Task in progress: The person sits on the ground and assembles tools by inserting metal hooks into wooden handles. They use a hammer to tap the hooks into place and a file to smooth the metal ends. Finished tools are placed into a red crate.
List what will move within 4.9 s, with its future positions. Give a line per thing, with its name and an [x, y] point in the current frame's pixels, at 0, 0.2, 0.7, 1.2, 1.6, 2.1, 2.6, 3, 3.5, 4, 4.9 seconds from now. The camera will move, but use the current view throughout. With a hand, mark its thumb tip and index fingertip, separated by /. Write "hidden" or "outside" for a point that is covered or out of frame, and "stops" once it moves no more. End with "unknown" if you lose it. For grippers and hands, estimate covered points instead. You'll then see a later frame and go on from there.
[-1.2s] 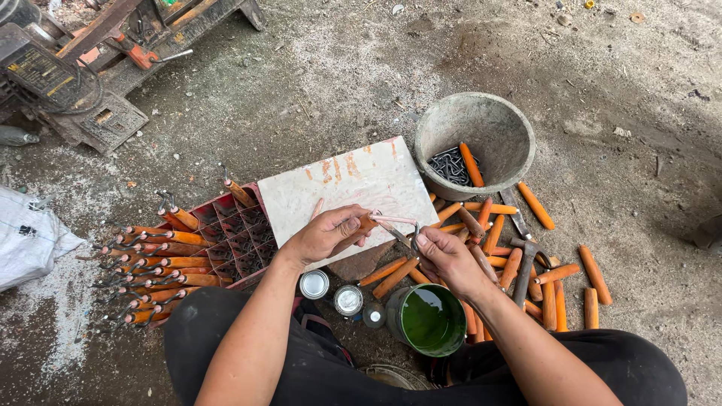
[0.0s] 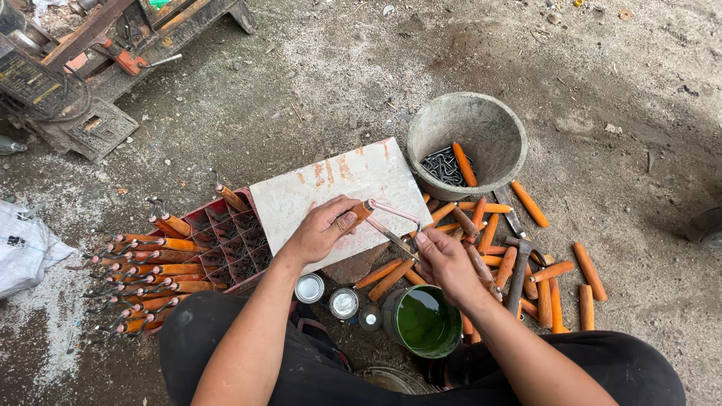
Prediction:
orange wooden handle: [354, 215] [351, 223] [366, 249] [364, 259] [367, 258] [366, 262] [367, 271] [373, 267] [372, 261] [372, 255] [385, 230]
metal hook: [399, 215] [405, 221] [398, 245] [396, 252] [405, 251] [401, 258] [401, 266] [405, 260] [407, 256] [404, 256] [374, 179]
left hand: [356, 217]/[364, 209] [354, 229]/[357, 217] [366, 248]/[375, 244] [372, 276]/[373, 250] [370, 252]/[379, 263] [372, 249]/[378, 263] [375, 255]/[382, 269] [375, 274]/[382, 266] [376, 270]/[380, 262] [380, 267]/[381, 255] [392, 226]/[374, 211]
right hand: [420, 237]/[421, 253] [425, 239]/[429, 246] [408, 261]/[418, 258] [413, 263]/[414, 256] [425, 264]/[426, 251] [422, 267]/[423, 259] [419, 272]/[415, 266] [419, 269]/[418, 259] [417, 268]/[424, 258] [422, 266]/[423, 261] [384, 246]/[377, 245]

